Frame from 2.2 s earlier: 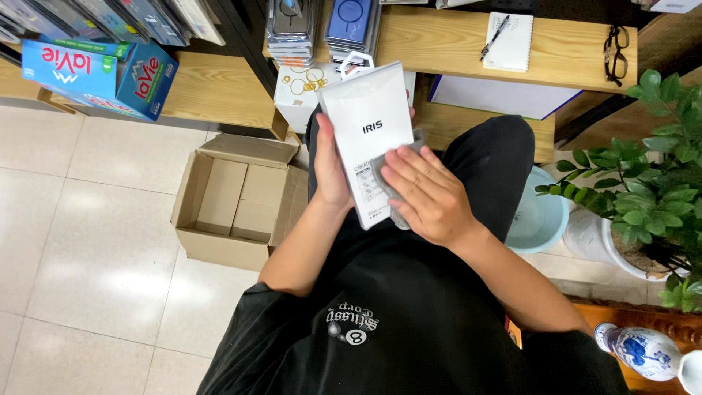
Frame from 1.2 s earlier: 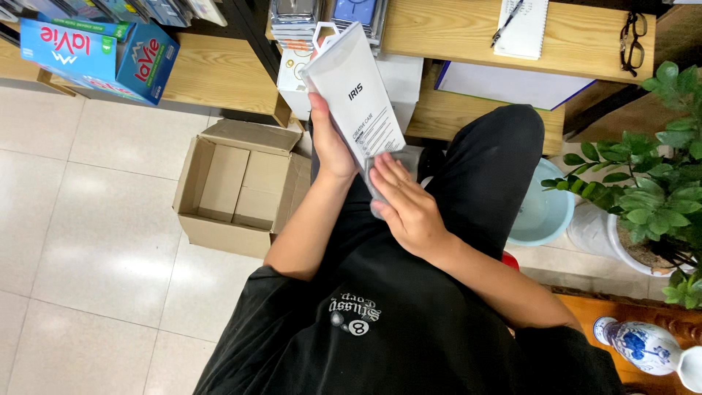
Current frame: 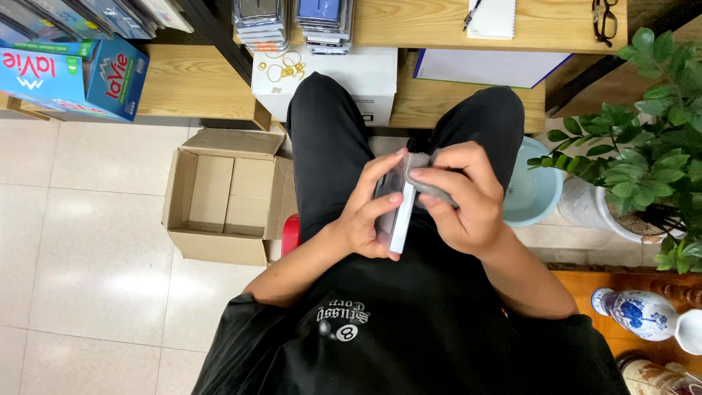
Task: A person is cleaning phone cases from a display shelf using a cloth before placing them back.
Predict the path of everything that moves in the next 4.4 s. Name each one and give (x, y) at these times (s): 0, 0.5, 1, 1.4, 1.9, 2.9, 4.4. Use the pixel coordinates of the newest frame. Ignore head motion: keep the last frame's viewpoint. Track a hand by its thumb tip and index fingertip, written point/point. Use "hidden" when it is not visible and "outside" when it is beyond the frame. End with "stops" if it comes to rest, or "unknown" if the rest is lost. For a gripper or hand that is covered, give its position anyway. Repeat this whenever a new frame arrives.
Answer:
phone case in clear and white IRIS box: (399, 205) (399, 212) (402, 207) (397, 206) (400, 206) (392, 209) (354, 174)
gray cleaning cloth: (428, 181) (427, 186) (432, 169) (446, 168) (435, 189) (438, 171) (436, 145)
left hand: (395, 267)/(402, 202) (394, 273)/(408, 207) (388, 270)/(405, 204) (394, 267)/(404, 200) (415, 260)/(417, 199) (418, 269)/(427, 214) (399, 185)/(400, 145)
right hand: (433, 186)/(420, 165) (430, 182)/(416, 170) (434, 167)/(420, 157) (463, 143)/(455, 131) (437, 175)/(423, 174) (439, 156)/(429, 153) (445, 144)/(449, 137)

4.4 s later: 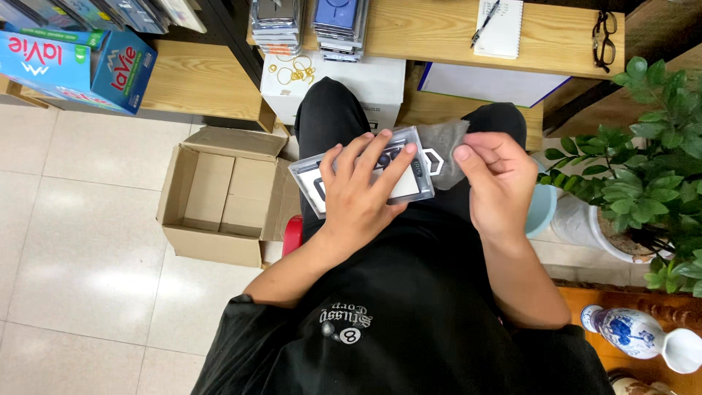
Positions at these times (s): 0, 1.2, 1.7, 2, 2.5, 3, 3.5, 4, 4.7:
phone case in clear and white IRIS box: (364, 173) (365, 178) (364, 172) (367, 166) (372, 169) (383, 175) (370, 178) (399, 190) (394, 208)
gray cleaning cloth: (445, 150) (438, 161) (440, 171) (433, 176) (427, 174) (441, 184) (442, 195) (440, 181) (435, 178)
left hand: (406, 188)/(413, 147) (412, 191)/(417, 151) (413, 187)/(407, 140) (412, 176)/(389, 129) (414, 182)/(391, 137) (427, 199)/(396, 140) (426, 195)/(413, 168) (402, 226)/(399, 141) (369, 207)/(404, 146)
right hand: (455, 150)/(459, 144) (433, 152)/(442, 132) (431, 170)/(449, 137) (432, 177)/(447, 151) (435, 190)/(433, 179) (452, 200)/(445, 186) (444, 196)/(444, 185) (463, 174)/(463, 164) (448, 153)/(443, 150)

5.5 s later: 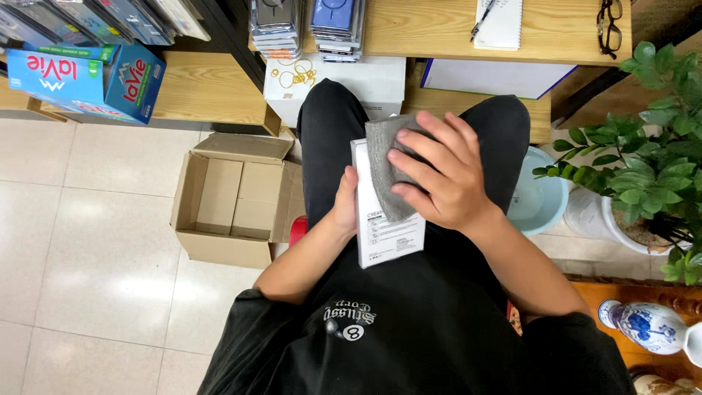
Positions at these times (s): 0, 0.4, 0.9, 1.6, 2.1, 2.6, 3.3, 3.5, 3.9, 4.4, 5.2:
phone case in clear and white IRIS box: (386, 203) (392, 186) (380, 160) (374, 142) (419, 104) (351, 115) (394, 178) (398, 166) (374, 142) (399, 179) (400, 183)
gray cleaning cloth: (393, 165) (394, 183) (383, 210) (382, 201) (436, 186) (418, 212) (401, 146) (400, 162) (385, 227) (411, 125) (417, 127)
left hand: (343, 157)/(405, 162) (335, 140)/(404, 139) (334, 131)/(397, 120) (330, 114)/(388, 97) (329, 107)/(340, 68) (295, 105)/(356, 57) (362, 140)/(412, 136) (353, 137)/(409, 133) (323, 103)/(396, 91) (362, 132)/(410, 125) (368, 143)/(408, 161)
right hand: (393, 185)/(390, 152) (363, 244)/(362, 179) (377, 250)/(362, 220) (359, 245)/(362, 186) (434, 179)/(454, 157) (432, 187)/(423, 177) (380, 193)/(362, 150) (377, 205)/(358, 169) (383, 253)/(361, 244) (383, 160)/(381, 125) (385, 187)/(371, 135)

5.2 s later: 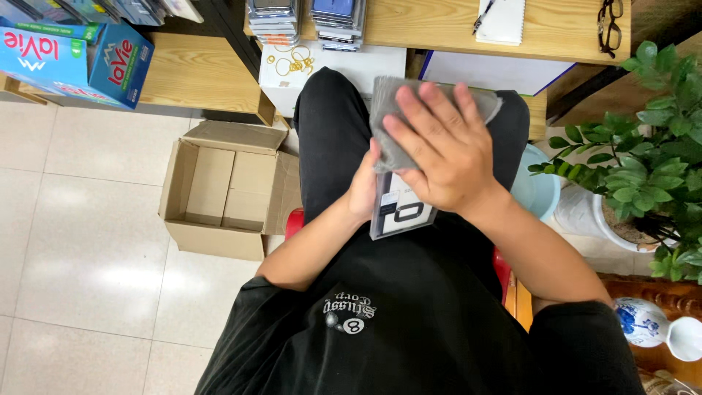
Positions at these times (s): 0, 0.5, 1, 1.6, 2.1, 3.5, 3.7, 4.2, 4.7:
phone case in clear and white IRIS box: (404, 176) (392, 132) (403, 166) (395, 141) (402, 151) (365, 118) (371, 115) (345, 111) (372, 136)
gray cleaning cloth: (426, 118) (385, 198) (420, 117) (396, 130) (421, 120) (376, 154) (375, 155) (434, 148) (504, 78)
left hand: (371, 133)/(413, 153) (335, 107)/(410, 108) (373, 99)/(430, 104) (387, 125)/(381, 81) (395, 122)/(391, 83) (354, 96)/(353, 67) (355, 100)/(359, 69) (295, 88)/(354, 57) (324, 115)/(371, 99)
right hand: (391, 180)/(378, 125) (365, 235)/(345, 202) (384, 171)/(379, 119) (390, 157)/(394, 119) (417, 146)/(428, 110) (383, 175)/(375, 146) (380, 180)/(370, 153) (450, 146)/(447, 116) (526, 66)/(513, 52)

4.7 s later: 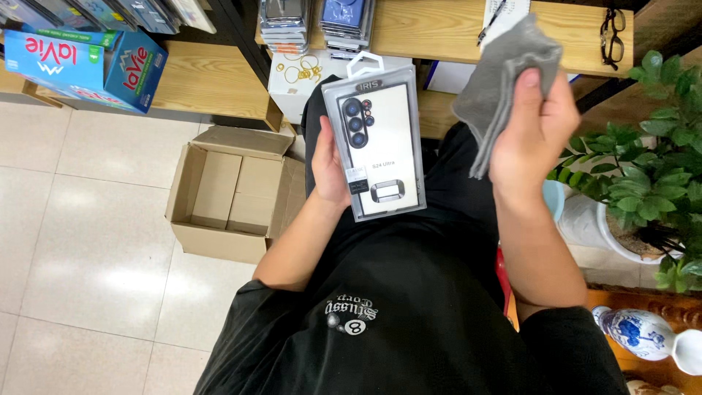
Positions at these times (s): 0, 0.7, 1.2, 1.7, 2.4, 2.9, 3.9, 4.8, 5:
phone case in clear and white IRIS box: (376, 143) (350, 91) (362, 74) (353, 81) (345, 76) (416, 88) (431, 32) (442, 13) (445, 11)
gray cleaning cloth: (505, 88) (407, 168) (440, 149) (407, 177) (389, 181) (480, 120) (471, 118) (470, 111) (467, 110)
left hand: (331, 121)/(376, 107) (304, 64)/(346, 43) (288, 75)/(357, 2) (305, 136)/(322, 28) (303, 80)/(331, 31) (398, 58)/(417, 64) (417, 19)/(411, 13) (434, 58)/outside (437, 60)/outside
right hand: (525, 77)/(513, 63) (415, 169)/(418, 137) (449, 157)/(457, 130) (425, 161)/(419, 139) (403, 160)/(397, 151) (506, 104)/(501, 102) (505, 105)/(489, 100) (501, 97)/(486, 91) (499, 94)/(485, 88)

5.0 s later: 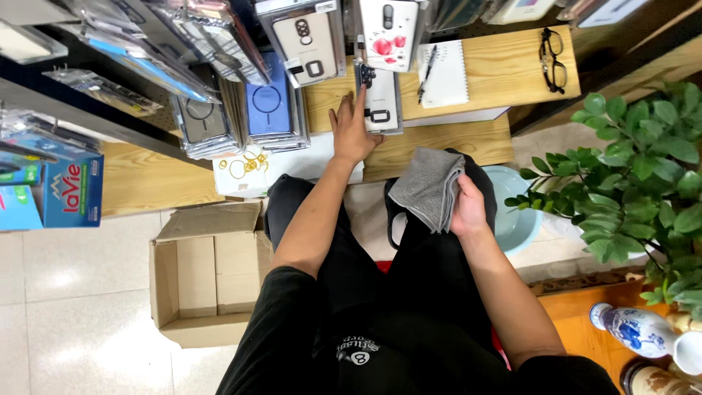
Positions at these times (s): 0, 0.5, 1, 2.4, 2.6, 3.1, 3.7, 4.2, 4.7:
gray cleaning cloth: (428, 189) (401, 191) (368, 207) (396, 196) (392, 195) (408, 242) (427, 268) (449, 231) (355, 287)
blue phone case in plastic sleeve: (268, 97) (268, 97) (268, 97) (259, 127) (262, 142) (368, 215) (368, 253) (369, 252) (369, 333)
left hand: (384, 141)/(363, 86) (386, 175)/(377, 182) (347, 190)/(341, 194) (263, 161)/(246, 152) (267, 183)/(250, 170) (366, 259)/(340, 227) (334, 245)/(342, 202) (347, 250)/(339, 197) (349, 283)/(342, 227)
right hand: (456, 169)/(440, 164) (443, 171)/(416, 168) (389, 192)/(387, 182) (410, 175)/(407, 178) (405, 176)/(403, 178) (390, 229)/(397, 231) (430, 247)/(427, 248) (441, 250)/(454, 230) (348, 320)/(346, 273)

